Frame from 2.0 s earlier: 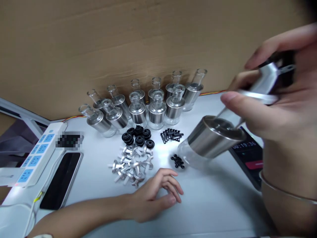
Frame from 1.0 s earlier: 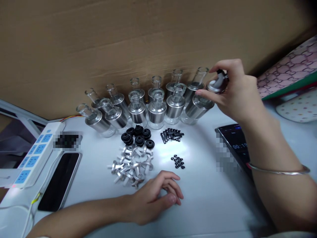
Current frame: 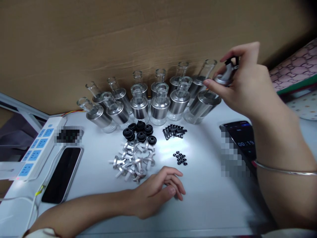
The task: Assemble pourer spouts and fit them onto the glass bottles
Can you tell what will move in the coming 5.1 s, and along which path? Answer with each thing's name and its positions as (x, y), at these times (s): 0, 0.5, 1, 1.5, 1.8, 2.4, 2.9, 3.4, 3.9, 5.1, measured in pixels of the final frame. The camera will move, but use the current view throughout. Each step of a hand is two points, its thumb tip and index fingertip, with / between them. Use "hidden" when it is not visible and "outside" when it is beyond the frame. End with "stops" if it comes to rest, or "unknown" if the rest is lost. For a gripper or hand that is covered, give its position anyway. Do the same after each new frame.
silver spout body: hidden hidden (149, 160) (147, 162) (156, 158) (159, 159) (166, 160) (162, 158) stops
left hand: (176, 188)/(183, 178) (175, 188)/(182, 178) (179, 193)/(183, 179) (178, 194)/(184, 179) (174, 182)/(179, 179) (170, 165)/(175, 193) (171, 169)/(171, 199) (171, 167)/(176, 195) stops
right hand: (203, 87)/(217, 60) (202, 85)/(212, 63) (167, 140)/(170, 148) (152, 161)/(158, 166) (160, 152)/(164, 159) (170, 161)/(167, 160) (176, 149)/(173, 152) (175, 154)/(175, 156) (175, 156)/(175, 155) (171, 158)/(172, 156)

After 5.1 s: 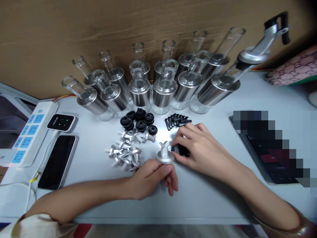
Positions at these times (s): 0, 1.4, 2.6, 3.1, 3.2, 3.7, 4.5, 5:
silver spout body: (165, 153) (167, 156) (166, 155) (167, 157) (167, 157) (167, 157) (173, 167) (185, 134)
small black spout seal: (173, 148) (176, 144) (174, 144) (176, 146) (176, 146) (176, 147) (179, 153) hidden
left hand: (175, 162)/(177, 187) (175, 165)/(174, 194) (175, 165)/(172, 193) (176, 167)/(173, 194) (175, 167)/(174, 193) (176, 166)/(175, 190) (186, 176)/(175, 207) (127, 123)/(122, 111)
right hand: (172, 149)/(173, 147) (178, 142)/(171, 146) (178, 145)/(173, 144) (179, 145)/(176, 147) (179, 147)/(177, 148) (179, 146)/(176, 149) (176, 155)/(176, 161) (202, 132)/(197, 131)

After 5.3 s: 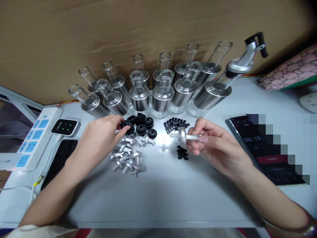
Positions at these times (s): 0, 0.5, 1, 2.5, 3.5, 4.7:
silver spout body: (184, 138) (176, 142) (176, 147) (175, 149) (176, 153) hidden
black rubber stopper: (126, 126) (162, 152) (167, 153) (169, 153) (169, 162) (167, 153)
left hand: (126, 127)/(122, 124) (149, 152)/(158, 158) (158, 156)/(162, 160) (163, 161)/(166, 156) (159, 166)/(178, 161) (163, 158)/(180, 144)
right hand: (197, 136)/(198, 138) (186, 136)/(180, 136) (184, 143)/(175, 144) (179, 143)/(174, 147) (177, 151)/(172, 155) (171, 158)/(167, 148)

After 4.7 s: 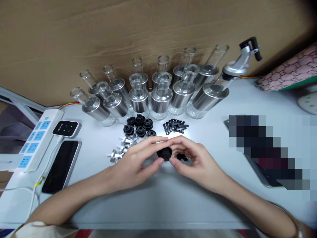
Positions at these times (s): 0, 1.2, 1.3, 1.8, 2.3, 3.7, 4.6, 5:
silver spout body: hidden (168, 153) (175, 149) (164, 156) (171, 166) (167, 163) stops
small black spout seal: hidden hidden hidden (159, 143) (171, 152) (163, 151) hidden hidden
black rubber stopper: (165, 153) (171, 164) (176, 160) (164, 168) (167, 174) stops
black plastic lever: hidden hidden hidden (180, 129) (181, 130) (170, 143) (170, 150) (171, 150)
left hand: (161, 159)/(178, 145) (164, 174)/(166, 147) (168, 177)/(168, 146) (164, 173)/(162, 154) (170, 180)/(167, 165) (169, 176)/(159, 145) (168, 176)/(165, 142) (170, 178)/(169, 147)
right hand: (169, 159)/(166, 149) (175, 165)/(174, 154) (175, 161)/(180, 150) (171, 166)/(167, 160) (186, 134)/(180, 135) (178, 148)/(179, 152) (181, 161)/(182, 164) (182, 162)/(183, 166)

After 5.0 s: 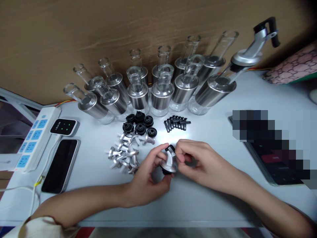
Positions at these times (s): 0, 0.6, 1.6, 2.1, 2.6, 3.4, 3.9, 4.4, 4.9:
silver spout body: (169, 163) (169, 165) (168, 161) (165, 160) (165, 159) (165, 160) (166, 161) (166, 161) (163, 160)
black rubber stopper: (167, 172) (167, 174) (162, 168) (163, 169) (161, 166) (162, 166) (163, 169) (163, 170) (158, 167)
left hand: (172, 178)/(170, 145) (171, 180)/(168, 143) (168, 171)/(172, 152) (167, 174)/(167, 143) (165, 168)/(170, 145) (169, 169)/(169, 144) (170, 173)/(169, 145) (171, 173)/(168, 144) (166, 167)/(168, 145)
right hand: (184, 161)/(186, 166) (182, 164)/(187, 167) (177, 164)/(185, 163) (176, 163)/(185, 163) (175, 165)/(184, 165) (174, 161)/(184, 160) (175, 162)/(185, 160) (172, 163)/(184, 161) (170, 154)/(173, 159)

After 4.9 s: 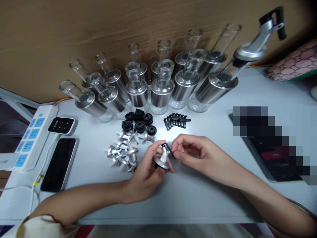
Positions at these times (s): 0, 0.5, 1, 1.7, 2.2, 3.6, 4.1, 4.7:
silver spout body: (162, 158) (164, 161) (165, 164) (166, 167) (166, 170) stops
black rubber stopper: (158, 165) (157, 167) (158, 170) (159, 174) (159, 177) stops
black plastic lever: (168, 149) (170, 153) (172, 156) (174, 161) (175, 163) (172, 161) (173, 164) (177, 161)
left hand: (166, 166)/(168, 143) (166, 168)/(170, 146) (166, 172)/(173, 149) (168, 176)/(174, 153) (170, 181)/(176, 154) (171, 180)/(174, 151) (171, 184)/(176, 156) (171, 185)/(177, 159)
right hand: (169, 152)/(173, 157) (170, 154)/(168, 152) (171, 158)/(171, 154) (170, 166)/(184, 154) (171, 166)/(185, 151) (170, 168)/(161, 153) (171, 170)/(161, 160) (169, 179)/(164, 169)

